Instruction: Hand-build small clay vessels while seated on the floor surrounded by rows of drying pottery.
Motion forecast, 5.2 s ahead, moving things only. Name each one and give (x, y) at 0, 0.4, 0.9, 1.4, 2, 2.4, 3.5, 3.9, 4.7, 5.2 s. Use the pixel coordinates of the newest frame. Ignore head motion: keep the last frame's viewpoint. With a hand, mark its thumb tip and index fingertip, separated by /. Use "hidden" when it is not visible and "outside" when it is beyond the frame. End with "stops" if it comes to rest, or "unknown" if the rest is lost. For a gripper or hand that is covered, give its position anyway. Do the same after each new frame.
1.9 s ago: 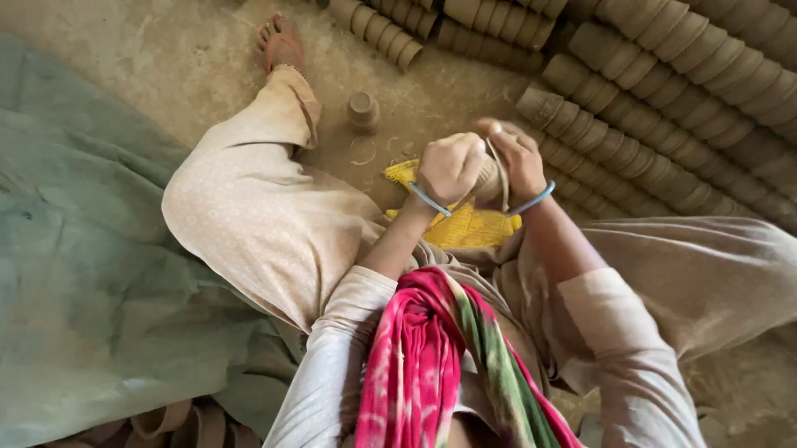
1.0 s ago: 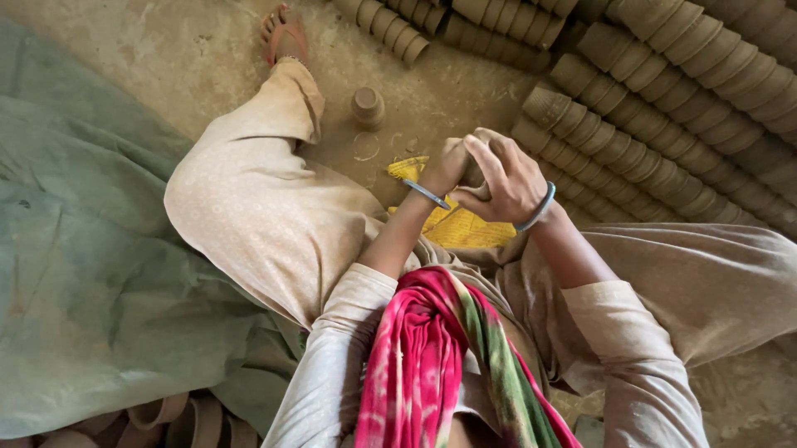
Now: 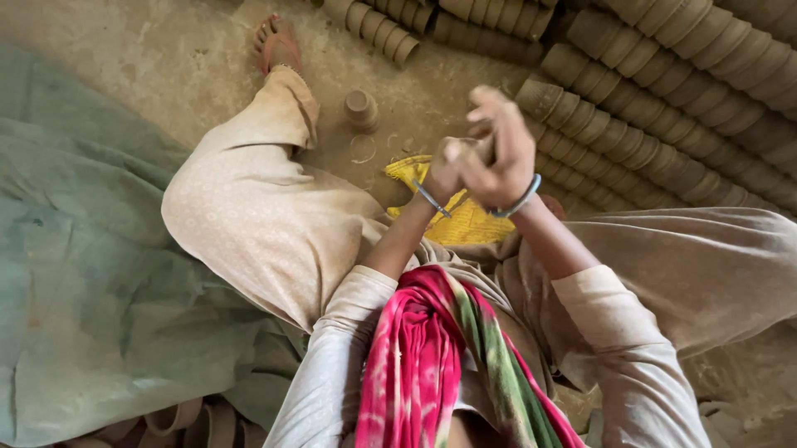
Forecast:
small ribbed clay cup: (476, 162) (475, 161) (477, 159) (468, 157) (462, 152) (468, 156) (470, 149) (476, 166) (460, 144) (489, 137)
piece of sandpaper: (488, 149) (494, 131) (509, 142) (489, 147) (488, 139) (496, 138) (480, 140) (495, 173) (509, 130) (517, 138)
left hand: (470, 150)/(481, 153) (468, 141)/(480, 155) (457, 129)/(480, 143) (451, 130)/(479, 128) (447, 127)/(464, 132) (458, 129)/(477, 122) (449, 123)/(454, 141) (457, 139)/(465, 138) (434, 108)/(466, 122) (459, 116)/(472, 92)
right hand: (452, 143)/(479, 106) (469, 124)/(500, 76) (515, 79)/(531, 68) (462, 144)/(484, 85) (482, 113)/(507, 70) (490, 107)/(518, 64) (464, 151)/(490, 93) (477, 120)/(470, 104) (479, 130)/(525, 69) (538, 96)/(532, 84)

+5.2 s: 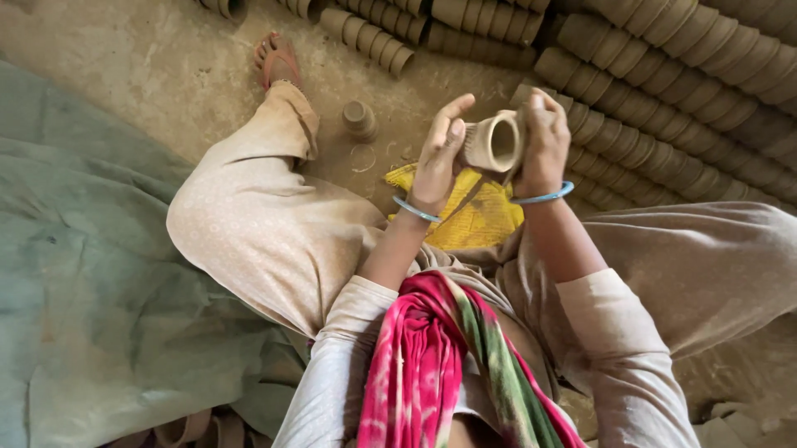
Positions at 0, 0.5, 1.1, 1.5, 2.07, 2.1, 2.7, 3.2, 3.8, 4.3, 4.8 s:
small ribbed clay cup: (491, 143) (480, 142) (485, 143) (488, 150) (483, 129) (482, 129) (488, 134) (490, 160) (485, 157) (474, 157) (475, 152)
piece of sandpaper: (519, 143) (521, 135) (499, 163) (514, 163) (503, 160) (500, 163) (502, 172) (512, 194) (499, 183) (497, 199) (495, 212)
left hand: (460, 123)/(473, 99) (463, 122)/(470, 131) (473, 137)/(466, 149) (473, 134)/(476, 143) (461, 122)/(474, 127) (460, 123)/(475, 126) (473, 126)/(481, 130) (491, 148)/(492, 158) (483, 136)/(480, 149) (469, 127)/(474, 145) (461, 128)/(478, 142)
right hand: (540, 101)/(534, 90) (509, 135)/(527, 97) (476, 153)/(492, 110) (513, 124)/(508, 106) (490, 144)/(509, 111) (481, 147)/(504, 111) (493, 145)/(505, 123) (505, 127)/(491, 149) (506, 119)/(498, 139) (483, 134)/(485, 128) (465, 152)/(484, 131)

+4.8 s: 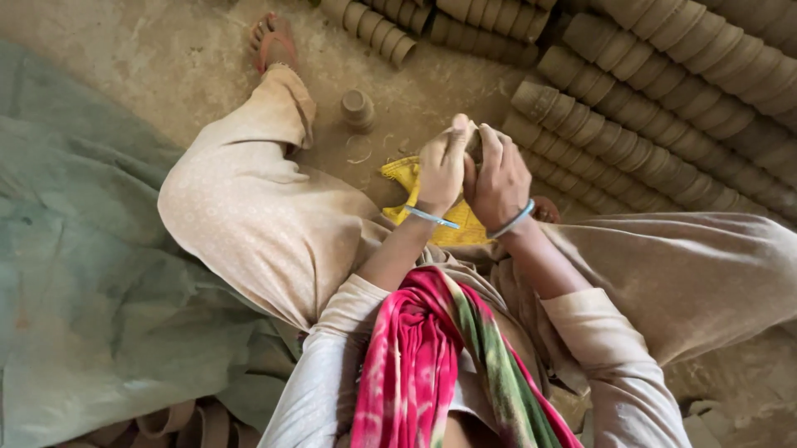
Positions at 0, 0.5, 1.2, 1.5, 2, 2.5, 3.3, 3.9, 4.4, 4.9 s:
small ribbed clay cup: (473, 147) (483, 183) (467, 165) (468, 163) (463, 144) (463, 141) (462, 146) (465, 151) (464, 139) (472, 138)
piece of sandpaper: (490, 208) (488, 219) (467, 208) (481, 199) (479, 163) (491, 152) (489, 170) (488, 180) (496, 161) (501, 131)
left hand: (460, 122)/(476, 137) (498, 144)/(497, 164) (474, 129)/(468, 147) (479, 137)/(480, 141) (444, 112)/(456, 122) (443, 112)/(450, 136) (449, 112)/(447, 131) (453, 116)/(453, 136) (447, 123)/(457, 100) (468, 135)/(460, 123)
right hand: (464, 147)/(484, 125) (485, 152)/(472, 155) (493, 141)/(458, 162) (499, 131)/(464, 152) (449, 173)/(492, 125) (472, 156)/(490, 120) (476, 128)/(487, 139) (492, 116)/(494, 132) (524, 104)/(495, 118) (488, 119)/(505, 95)

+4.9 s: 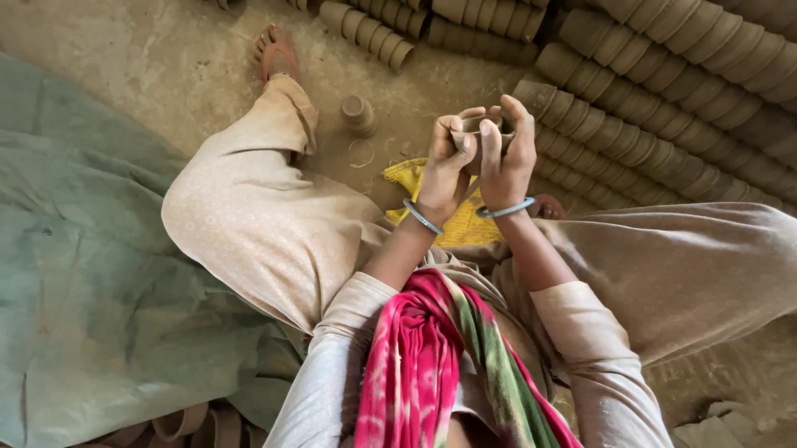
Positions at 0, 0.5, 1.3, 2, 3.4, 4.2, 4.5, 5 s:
small ribbed clay cup: (474, 142) (476, 127) (454, 144) (461, 148) hidden hidden hidden hidden
piece of sandpaper: (503, 134) (507, 134) (513, 133) (484, 160) hidden hidden hidden hidden
stack of nested clay cups: (356, 115) (356, 115) (356, 115) (356, 115) hidden (345, 160) (354, 173) (373, 159)
left hand: (470, 140)/(462, 128) (476, 140)/(461, 134) (430, 114)/(472, 129) (444, 119)/(460, 144) (398, 99)/(385, 99) (400, 125)/(396, 100) (429, 153)/(430, 113) (386, 164)/(355, 115)
right hand: (490, 123)/(506, 99) (490, 121)/(501, 106) (500, 119)/(512, 94) (456, 167)/(471, 128) (469, 148)/(487, 131) (443, 178)/(464, 161) (439, 176)/(461, 156) (466, 157)/(482, 137)

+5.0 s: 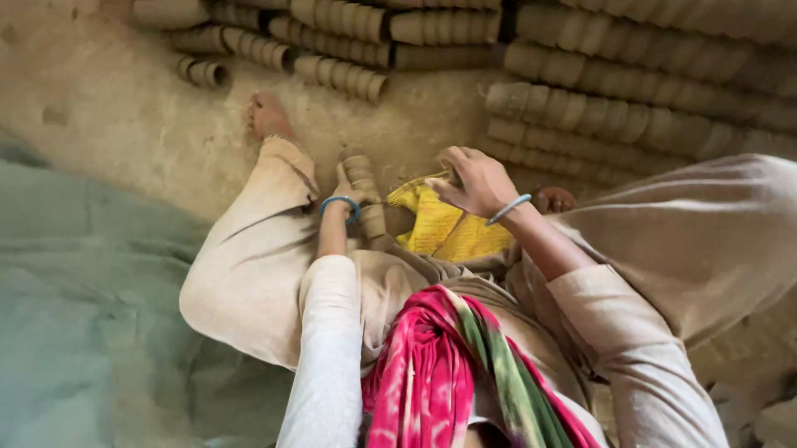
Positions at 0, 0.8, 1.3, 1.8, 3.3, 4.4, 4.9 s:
piece of sandpaper: hidden hidden outside (793, 271) (781, 257) hidden (469, 233)
stack of nested clay cups: (365, 197) (650, 92) outside outside outside hidden hidden
left hand: (377, 200)/(336, 163) (614, 164)/(664, 35) (594, 116)/outside (343, 79)/(319, 38) (283, 159)/(253, 125) (552, 206)/(558, 192) (432, 142)/(453, 145)
right hand: (429, 187)/(441, 161) (581, 159)/(662, 92) outside outside outside (513, 176)/(554, 72) (471, 262)/(456, 167)

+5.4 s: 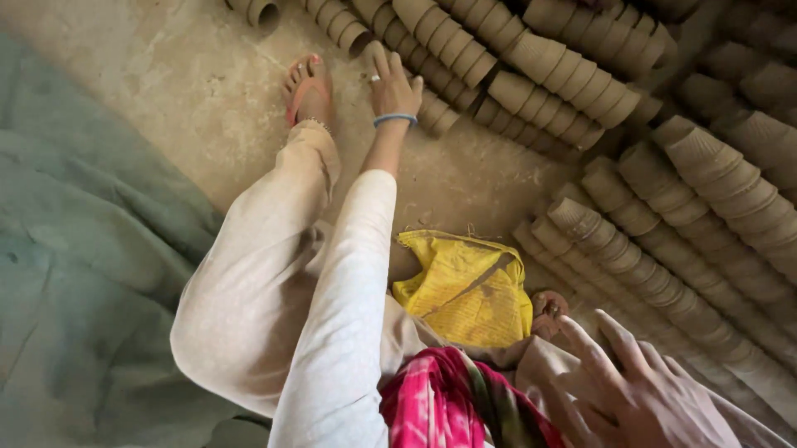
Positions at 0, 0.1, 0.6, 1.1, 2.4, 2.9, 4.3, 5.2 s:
stack of nested clay cups: (421, 102) (421, 102) (401, 152) (400, 189) (420, 234) stops
stack of nested clay cups: (446, 37) (446, 37) (446, 37) (446, 37) (446, 37) (413, 36) (425, 159) (467, 165)
left hand: (418, 79)/(394, 50) (415, 85)/(388, 51) (413, 135)/(386, 107) (408, 168)/(384, 142) (494, 80)/(450, 4) (429, 76)/(403, 13) (437, 142)/(388, 150) (636, 92)/(616, 21)
right hand: (561, 382)/(564, 303) (571, 388)/(571, 306) (594, 416)/(589, 323) (608, 430)/(589, 336) (679, 394)/(647, 329) (618, 400)/(576, 345) outside/(607, 367) (602, 435)/(588, 371)

